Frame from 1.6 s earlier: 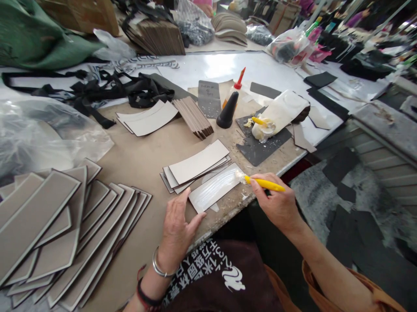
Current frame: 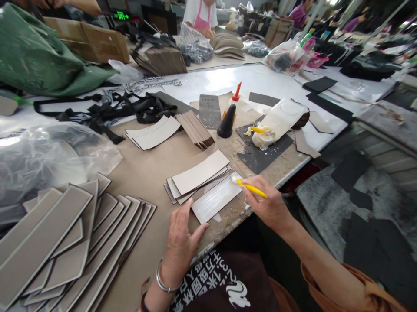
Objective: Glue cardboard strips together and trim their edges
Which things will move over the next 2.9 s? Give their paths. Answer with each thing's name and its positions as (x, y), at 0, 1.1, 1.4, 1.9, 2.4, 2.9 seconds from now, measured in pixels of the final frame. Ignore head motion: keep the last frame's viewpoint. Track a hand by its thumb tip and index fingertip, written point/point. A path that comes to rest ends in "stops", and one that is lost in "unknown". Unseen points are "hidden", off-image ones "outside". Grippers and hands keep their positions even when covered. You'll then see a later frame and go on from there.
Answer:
yellow-handled glue brush: (250, 187) (184, 126) (143, 133) (203, 125) (208, 127) (219, 133)
left hand: (204, 222)/(193, 200) (199, 223)/(190, 195) (205, 225)/(190, 193) (205, 224)/(190, 194) (197, 219)/(190, 197) (194, 223)/(188, 201)
right hand: (245, 191)/(240, 188) (180, 132)/(183, 137) (142, 141)/(150, 143) (199, 128)/(208, 129) (209, 131)/(213, 133) (218, 137)/(224, 138)

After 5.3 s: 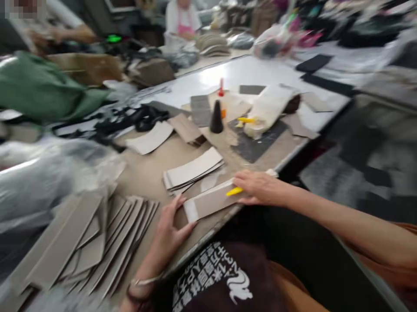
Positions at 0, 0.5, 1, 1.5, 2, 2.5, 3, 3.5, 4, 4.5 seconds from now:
yellow-handled glue brush: (236, 191) (224, 192) (222, 192) (220, 192) (219, 193) (219, 192) (218, 193) (237, 182) (239, 188) (237, 186)
white strip with dark edges: (212, 201) (205, 202) (204, 202) (204, 202) (204, 203) (204, 203) (203, 203) (210, 197) stops
taupe cardboard strip: (214, 200) (203, 202) (202, 202) (202, 202) (202, 203) (203, 203) (202, 203) (209, 197) stops
left hand: (188, 223)/(177, 197) (187, 224)/(175, 196) (187, 223)/(176, 198) (188, 223)/(179, 199) (188, 224)/(187, 208) (188, 224)/(188, 209) (194, 222)/(193, 207) (197, 219)/(197, 205) (200, 214)/(199, 204) (200, 215)/(199, 204)
right hand: (236, 200)/(232, 189) (225, 198)/(222, 189) (225, 197)/(222, 189) (225, 196)/(223, 190) (225, 197)/(223, 190) (225, 198)/(224, 192) (225, 198)/(224, 192) (235, 190)/(230, 180) stops

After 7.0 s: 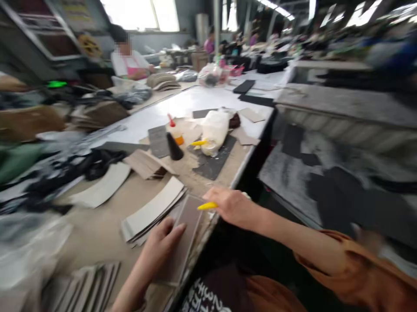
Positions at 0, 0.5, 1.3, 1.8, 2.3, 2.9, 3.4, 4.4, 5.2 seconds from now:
yellow-handled glue brush: (209, 205) (193, 198) (170, 204) (170, 235) (160, 234) (155, 238) (157, 236) (155, 227) (159, 208)
white strip with dark edges: (184, 238) (173, 251) (155, 235) (141, 237) (134, 244) (131, 244) (125, 245) (118, 252) (121, 247)
taupe cardboard strip: (184, 238) (173, 251) (155, 235) (141, 237) (134, 244) (131, 244) (125, 245) (118, 252) (121, 247)
left hand: (190, 221)/(187, 225) (174, 237)/(179, 242) (147, 224)/(155, 218) (126, 229)/(138, 221) (124, 230)/(131, 223) (122, 232)/(129, 226) (112, 235)/(117, 231) (79, 250)/(83, 243) (82, 267)/(78, 267)
right hand: (207, 207)/(200, 207) (177, 208)/(186, 213) (156, 215)/(170, 220) (160, 252)/(173, 255) (141, 254)/(165, 256) (139, 257)/(155, 260) (147, 247)/(160, 252) (142, 247)/(165, 243) (143, 224)/(163, 221)

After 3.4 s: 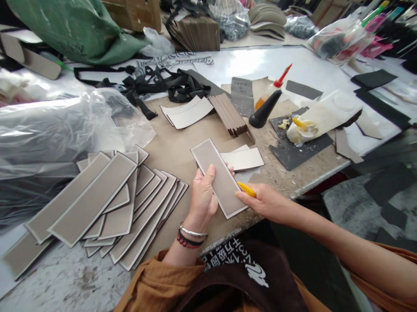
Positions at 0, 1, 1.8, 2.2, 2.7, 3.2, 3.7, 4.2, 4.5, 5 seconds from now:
yellow-handled glue brush: (248, 190) (256, 183) (270, 170) (279, 166) (273, 169) (277, 172) (241, 229) (258, 220) (291, 192) (284, 190)
white strip with dark edges: (219, 179) (218, 182) (225, 180) (238, 183) (233, 184) (237, 189) (237, 196) stops
taupe cardboard strip: (219, 179) (218, 182) (225, 180) (238, 183) (233, 184) (237, 189) (237, 196) stops
left hand: (215, 164)/(216, 162) (189, 158)/(192, 155) (195, 174)/(191, 172) (203, 185)/(211, 179) (206, 186)/(209, 182) (213, 193)/(215, 188) (226, 198)/(222, 197) (225, 198)/(221, 197) (221, 200)/(219, 195) (221, 201)/(218, 194)
right hand: (237, 193)/(244, 204) (241, 192)/(256, 202) (255, 175)/(259, 182) (267, 173)/(273, 181) (254, 180)/(250, 177) (260, 178)/(258, 185) (242, 214)/(234, 202) (264, 207)/(250, 196) (284, 193)/(272, 184) (266, 192)/(275, 206)

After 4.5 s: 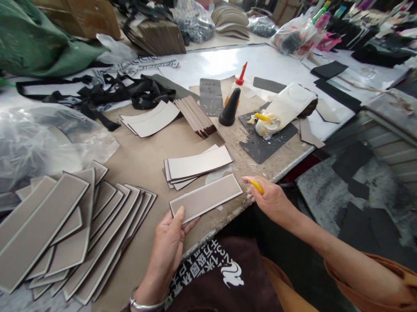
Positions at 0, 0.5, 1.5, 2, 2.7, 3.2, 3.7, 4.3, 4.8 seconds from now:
yellow-handled glue brush: (257, 186) (249, 185) (235, 170) (222, 174) (214, 169) (211, 160) (215, 155) (213, 155) (207, 159)
white strip with dark edges: (206, 198) (207, 199) (200, 224) (201, 214) (197, 199) (193, 200) (192, 201) (190, 199) (188, 199)
taupe cardboard strip: (206, 198) (207, 199) (200, 224) (201, 214) (197, 199) (193, 200) (192, 201) (190, 199) (188, 199)
left hand: (186, 206)/(189, 201) (185, 207)/(187, 200) (205, 200)/(215, 202) (206, 196)/(208, 199) (194, 173)/(206, 177) (185, 173)/(204, 181) (184, 175)/(208, 184) (186, 174)/(198, 180) (183, 174)/(195, 180)
right hand: (251, 188)/(241, 181) (232, 191)/(243, 203) (217, 180)/(224, 188) (212, 177)/(210, 180) (212, 167)/(205, 161) (202, 163)/(207, 163) (202, 161)/(208, 161) (203, 160)/(207, 161) (189, 164)/(196, 173)

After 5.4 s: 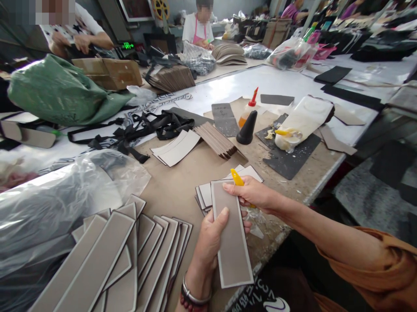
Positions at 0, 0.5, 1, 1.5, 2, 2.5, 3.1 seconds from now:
yellow-handled glue brush: (238, 179) (227, 189) (228, 188) (233, 184) (279, 171) (264, 194) (243, 210)
white strip with dark edges: (231, 233) (231, 239) (231, 241) (228, 233) (233, 206) (214, 197) (212, 193)
taupe cardboard strip: (231, 233) (231, 239) (231, 241) (228, 233) (233, 206) (214, 197) (212, 193)
left hand: (230, 207)/(235, 207) (228, 208)/(231, 209) (227, 206)/(228, 207) (233, 213)/(237, 216) (212, 207)/(233, 206) (226, 192)/(248, 192) (209, 181)/(215, 177)
right hand: (222, 187)/(231, 197) (216, 197)/(220, 203) (216, 196)/(223, 202) (220, 194)/(230, 201) (255, 176)/(267, 182) (240, 197)/(248, 208) (223, 214)/(232, 234)

